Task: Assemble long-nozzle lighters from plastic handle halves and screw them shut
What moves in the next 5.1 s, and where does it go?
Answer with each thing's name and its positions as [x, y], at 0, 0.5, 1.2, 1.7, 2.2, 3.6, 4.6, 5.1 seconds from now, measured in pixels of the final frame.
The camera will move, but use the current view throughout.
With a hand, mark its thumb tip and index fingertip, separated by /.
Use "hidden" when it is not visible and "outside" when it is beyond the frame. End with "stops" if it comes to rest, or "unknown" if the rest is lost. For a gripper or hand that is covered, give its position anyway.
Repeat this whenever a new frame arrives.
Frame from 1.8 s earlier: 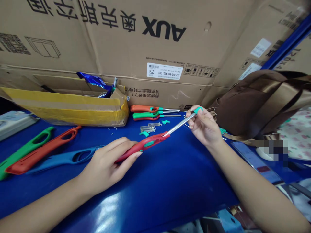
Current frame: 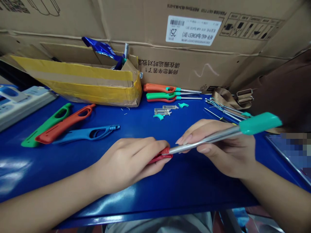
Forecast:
red long-nozzle lighter: [165, 153] [168, 159] [167, 159] [166, 159] [165, 157] [170, 155] [158, 143] [153, 139]
teal nozzle collar: [260, 124] [289, 158] [287, 164] [286, 163] [286, 177] hidden [242, 118] [221, 110]
left hand: [166, 160]/[168, 151] [163, 164]/[170, 152] [165, 165]/[169, 150] [168, 169]/[168, 154] [166, 163]/[167, 151] [173, 164]/[170, 165] [164, 150]/[161, 146] [156, 142]/[154, 146]
right hand: [195, 151]/[186, 144] [200, 170]/[188, 164] [196, 174]/[191, 157] [201, 162]/[192, 170] [199, 167]/[192, 172] [215, 158]/[214, 156] [194, 133]/[187, 132] [219, 109]/[211, 105]

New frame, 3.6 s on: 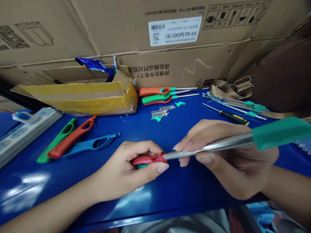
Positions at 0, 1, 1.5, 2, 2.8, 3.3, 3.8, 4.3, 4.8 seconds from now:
red long-nozzle lighter: [158, 158] [150, 147] [146, 143] [147, 144] [147, 145] [142, 137] [142, 137] [143, 136] [142, 143]
teal nozzle collar: hidden [221, 114] [204, 108] [200, 108] [200, 110] [216, 116] [208, 124] [204, 113] [198, 120]
left hand: [166, 165]/[164, 167] [159, 153]/[156, 149] [150, 146]/[150, 150] [153, 147]/[151, 152] [153, 147]/[152, 150] [141, 140]/[144, 138] [140, 141]/[141, 139] [143, 142]/[143, 140] [153, 148]/[142, 155]
right hand: [195, 157]/[187, 157] [181, 134]/[173, 134] [202, 107]/[194, 104] [195, 108]/[194, 113] [194, 107]/[198, 114] [200, 126]/[200, 110] [200, 131]/[208, 134] [201, 112]/[213, 132] [193, 125]/[203, 132]

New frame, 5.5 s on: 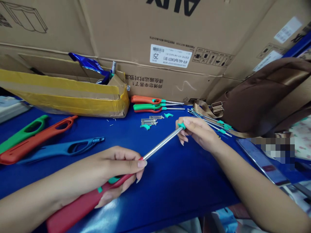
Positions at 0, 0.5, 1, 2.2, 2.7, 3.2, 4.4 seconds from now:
red long-nozzle lighter: [119, 180] [122, 177] [122, 178] [119, 186] [119, 186] [129, 150] [139, 156]
teal nozzle collar: [182, 126] [183, 121] [180, 123] [180, 136] [178, 137] [170, 136] [154, 154]
left hand: [150, 160]/[138, 181] [150, 160]/[139, 179] [149, 162]/[138, 181] [152, 170]/[139, 187] [152, 169]/[137, 183] [140, 154]/[128, 162] [142, 158]/[135, 165]
right hand: [183, 120]/[183, 132] [181, 116]/[183, 127] [179, 118]/[177, 128] [177, 140]/[174, 143] [174, 141]/[172, 144] [169, 140]/[166, 137] [152, 158]/[152, 152]

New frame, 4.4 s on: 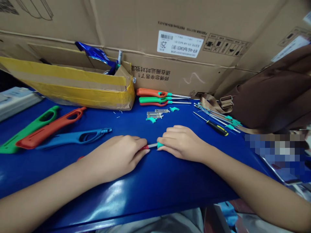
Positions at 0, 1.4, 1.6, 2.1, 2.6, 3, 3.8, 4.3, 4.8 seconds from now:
red long-nozzle lighter: [145, 148] [148, 151] [149, 153] [150, 155] [157, 132] [159, 134] [161, 133] [165, 133] [159, 138]
teal nozzle collar: [160, 146] [156, 149] [157, 150] [157, 154] [173, 131] [173, 132] [174, 130] [177, 130] hidden
black and yellow screwdriver: [214, 126] [214, 126] [214, 126] [214, 126] [214, 126] [214, 126] [211, 122] [210, 120] [149, 114]
left hand: [148, 149]/[141, 156] [147, 152]/[148, 154] [146, 155]/[148, 157] [150, 156]/[150, 158] [142, 139]/[137, 138] [144, 140]/[141, 140] [142, 137]/[143, 128] [143, 137]/[145, 131] [143, 144]/[150, 136]
right hand: [158, 149]/[158, 144] [154, 152]/[160, 149] [156, 153]/[162, 153] [161, 153]/[160, 154] [171, 134]/[168, 132] [172, 134]/[172, 137] [189, 115]/[189, 115] [212, 125]/[210, 119] [150, 119]/[148, 116]

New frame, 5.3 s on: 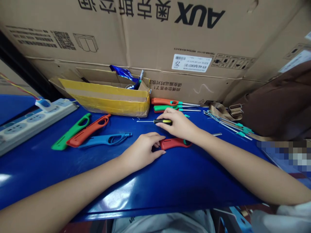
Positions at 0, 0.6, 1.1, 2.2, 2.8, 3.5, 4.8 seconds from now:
red long-nozzle lighter: [180, 142] [180, 142] [180, 142] [180, 142] [180, 142] [180, 142] [185, 146]
black and yellow screwdriver: [159, 121] [190, 121] [189, 127] [186, 128] [185, 129] [185, 134] [205, 132]
small silver screw: hidden hidden [163, 131] [156, 128] [155, 126] [158, 126] [173, 148]
left hand: [164, 151]/[168, 141] [166, 140]/[166, 129] [165, 131]/[166, 131] [154, 127]/[156, 125] [150, 128]/[153, 125] [147, 124]/[153, 124] [175, 159]/[177, 146]
right hand: [158, 124]/[157, 121] [192, 115]/[196, 119] [190, 121]/[193, 123] [186, 123]/[186, 128] [185, 128]/[186, 130] [183, 138]/[186, 131] [201, 126]/[206, 127]

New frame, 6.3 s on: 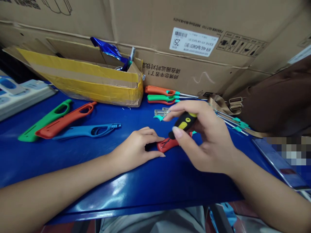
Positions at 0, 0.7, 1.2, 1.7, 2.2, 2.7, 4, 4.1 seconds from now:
black and yellow screwdriver: [181, 126] [186, 128] [184, 122] [187, 128] [183, 126] [183, 127] [182, 123] [180, 122]
right hand: [175, 134]/[170, 113] [181, 135]/[179, 101] [189, 121]/[179, 96] [184, 135]/[178, 110] [188, 129]/[177, 104] [178, 135]/[173, 111] [181, 128]/[177, 105] [181, 128]/[176, 102]

